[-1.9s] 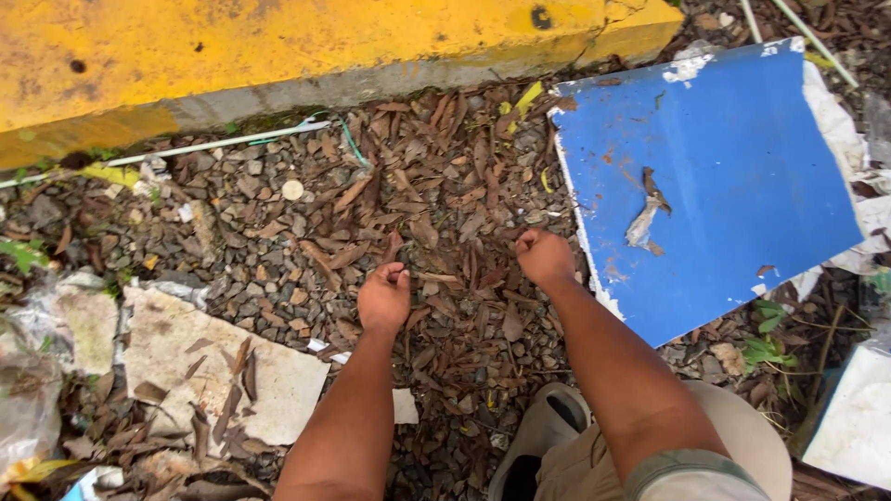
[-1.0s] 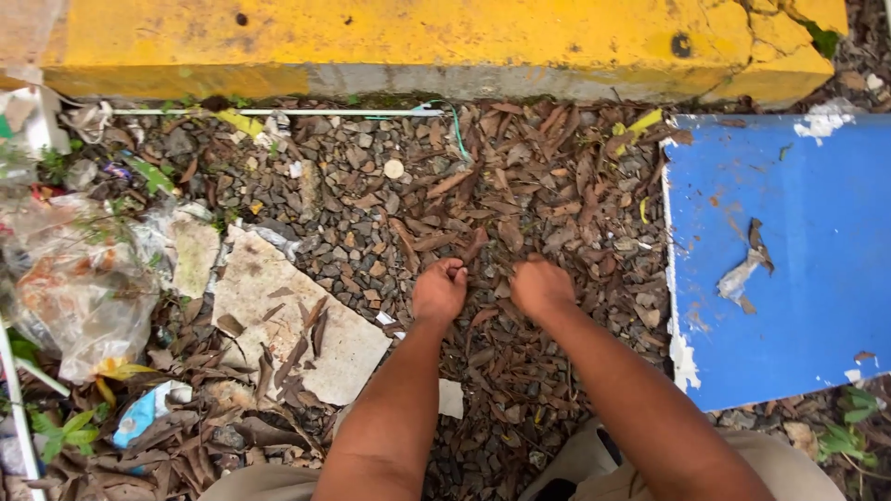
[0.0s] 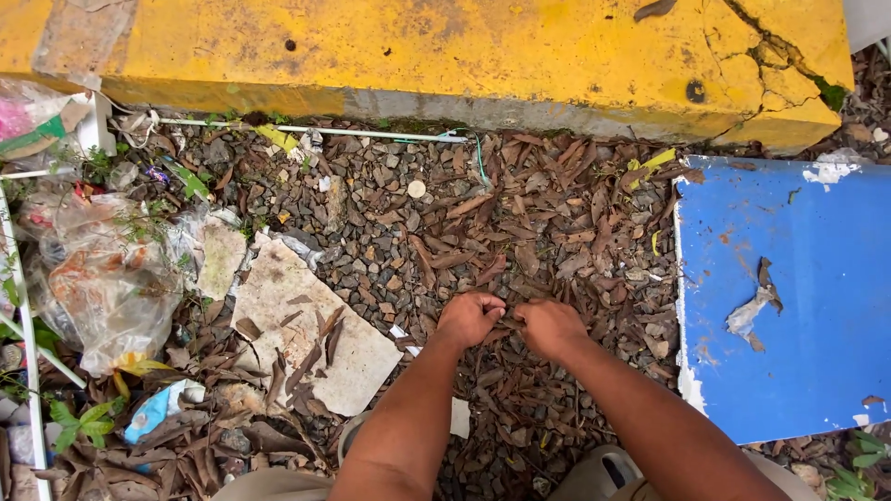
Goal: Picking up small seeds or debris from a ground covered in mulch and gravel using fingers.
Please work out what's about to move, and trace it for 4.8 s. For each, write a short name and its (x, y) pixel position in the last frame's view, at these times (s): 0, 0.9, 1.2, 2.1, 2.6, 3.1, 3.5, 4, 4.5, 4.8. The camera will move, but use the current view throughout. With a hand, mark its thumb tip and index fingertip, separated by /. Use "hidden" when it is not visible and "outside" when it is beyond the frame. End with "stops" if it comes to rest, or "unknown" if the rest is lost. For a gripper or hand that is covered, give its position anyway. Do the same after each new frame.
slender reddish-brown dry leaf: (511, 320) (527, 314) (532, 314) (754, 288) (783, 247) stops
left hand: (500, 317)/(503, 315) (506, 318)/(509, 317) (508, 316)/(509, 315) (490, 301)/(488, 289) (492, 301)/(489, 293) (486, 304)/(482, 296) stops
right hand: (523, 333)/(521, 326) (543, 320)/(541, 294) (548, 319)/(551, 303) (763, 344)/(750, 276) (636, 291)/(630, 295) (572, 327)/(581, 324) (582, 324)/(592, 317) (583, 312)/(577, 290) (588, 302)/(591, 294) (600, 290)/(606, 274)

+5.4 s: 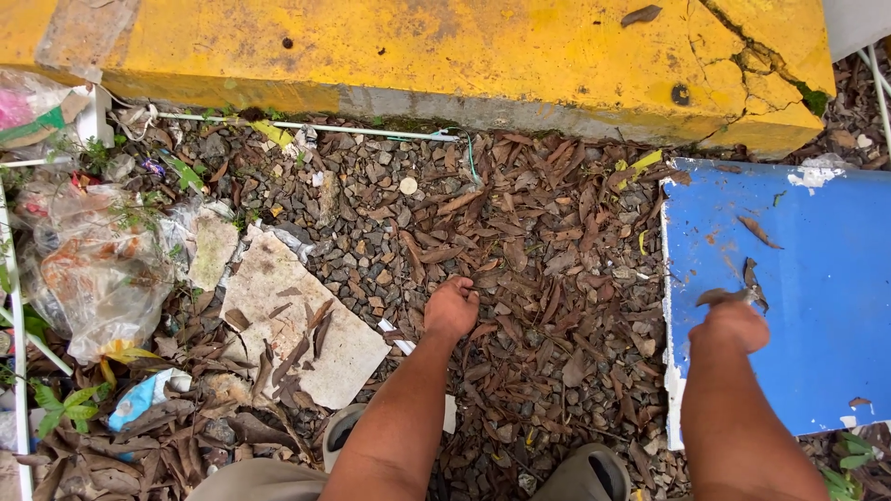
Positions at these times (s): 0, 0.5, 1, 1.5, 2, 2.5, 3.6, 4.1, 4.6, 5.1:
broad gray-brown dry leaf: (721, 296) (741, 307) stops
dark brown pointed dry leaf: hidden hidden hidden hidden (550, 301) (550, 301) (539, 309) (550, 281) (588, 268) (719, 282)
right hand: (700, 338)/(722, 329) (615, 285)/(619, 288) (570, 317)/(574, 307) (570, 306)/(582, 286) (564, 309)/(571, 287) (557, 309)/(564, 285) (547, 296)/(549, 300) (570, 273)/(568, 276) (618, 271)/(618, 273) (738, 309)/(724, 307)

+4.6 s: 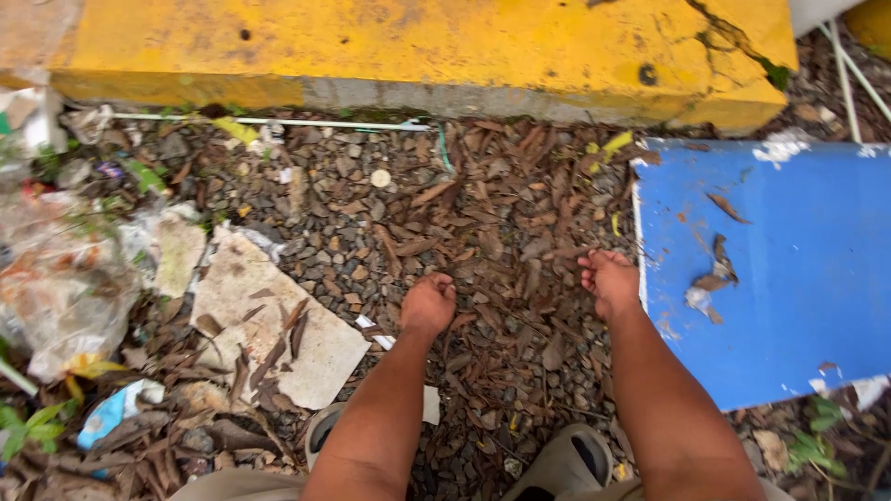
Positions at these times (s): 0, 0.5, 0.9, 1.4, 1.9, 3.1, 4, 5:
dark brown pointed dry leaf: (564, 253) (690, 260) (689, 284) stops
left hand: (452, 290)/(450, 287) (450, 293)/(448, 289) (452, 299)/(449, 294) (444, 294)/(441, 290) (448, 298)/(446, 294) (471, 284)/(470, 280) (459, 311)/(452, 303) (441, 301)/(439, 298)
right hand: (593, 255)/(593, 257) (710, 286)/(696, 284) (645, 292)/(654, 295) (600, 292)/(603, 303) (587, 297)/(598, 311) (598, 247)/(600, 243) (510, 342)/(521, 322) (516, 331)/(527, 323)

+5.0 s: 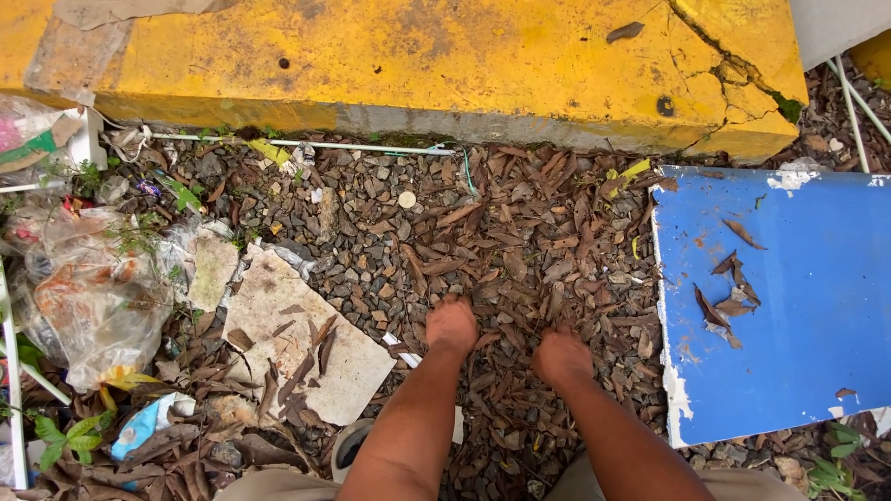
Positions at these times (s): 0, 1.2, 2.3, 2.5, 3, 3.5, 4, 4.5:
left hand: (465, 321)/(461, 318) (493, 331)/(502, 318) (494, 329)/(502, 305) (494, 324)/(499, 301) (494, 316)/(495, 296) (489, 315)/(490, 296) (498, 325)/(502, 304) (493, 314)/(491, 299)
right hand: (538, 352)/(548, 344) (514, 344)/(517, 325) (517, 336)/(516, 318) (518, 334)/(513, 330) (521, 337)/(519, 335) (533, 337)/(538, 321) (517, 340)/(511, 343) (528, 333)/(524, 336)

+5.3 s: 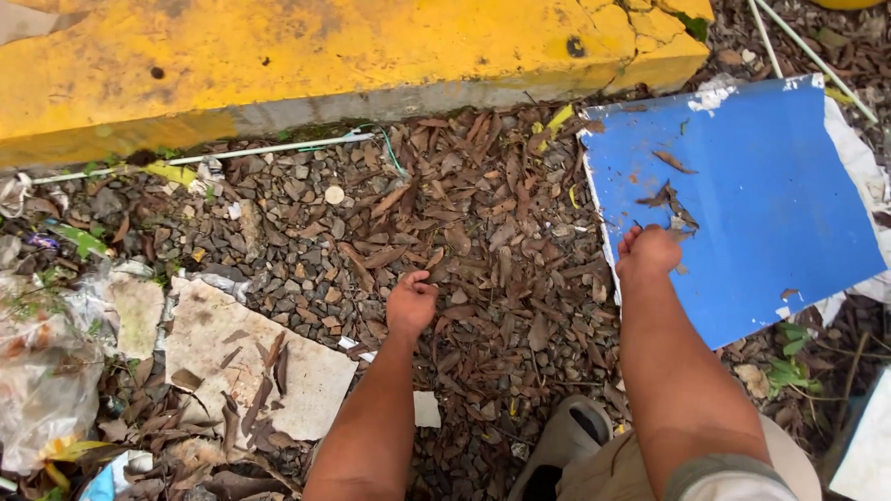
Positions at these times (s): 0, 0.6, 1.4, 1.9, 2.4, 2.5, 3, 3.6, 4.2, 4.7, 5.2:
small curled brown dry leaf: (649, 203) (636, 180) stops
small narrow brown dry leaf: hidden hidden hidden hidden hidden hidden hidden hidden (607, 226) (628, 236) (600, 206)
left hand: (432, 289)/(429, 279) (431, 292)/(425, 291) (404, 294)/(395, 298) (398, 309)/(385, 323) (398, 306)/(387, 316) (400, 306)/(391, 314) (398, 301)/(390, 295) (402, 299)/(399, 309) (429, 291)/(432, 290) (449, 296)/(451, 293) (511, 289)/(516, 284)
right hand: (649, 232)/(636, 234) (517, 272)/(515, 275) (456, 287)/(465, 291) (422, 305)/(424, 298) (419, 312)/(411, 303) (416, 318)/(410, 309) (421, 309)/(419, 308) (487, 246)/(483, 236) (602, 239)/(602, 242) (651, 247)/(644, 249) (596, 219)/(595, 222)

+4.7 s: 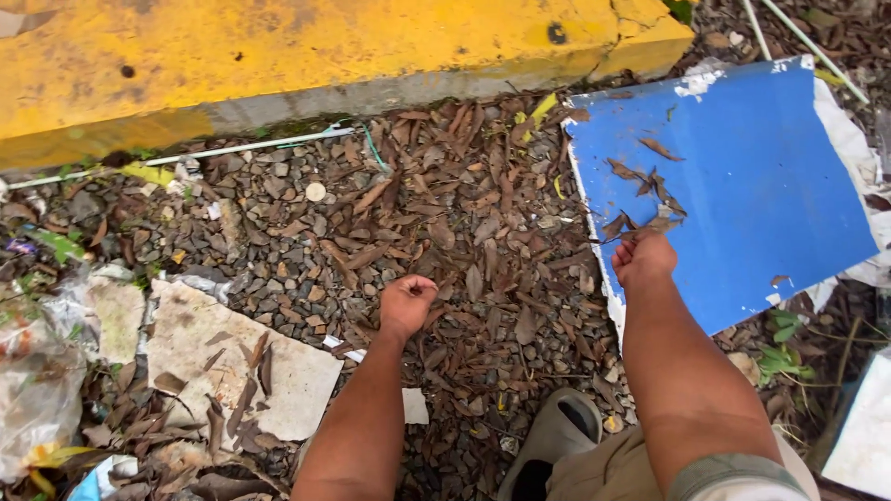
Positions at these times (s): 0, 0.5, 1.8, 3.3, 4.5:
small narrow brown dry leaf: (615, 227) (585, 196) hidden hidden hidden
left hand: (434, 292)/(437, 288) (494, 283)/(499, 278) (419, 274)/(411, 271) (390, 280)/(397, 276) (456, 271)/(458, 264)
right hand: (638, 237)/(632, 240) (581, 210)/(580, 214) (441, 281)/(441, 271) (429, 322)/(434, 291) (486, 265)/(484, 263)

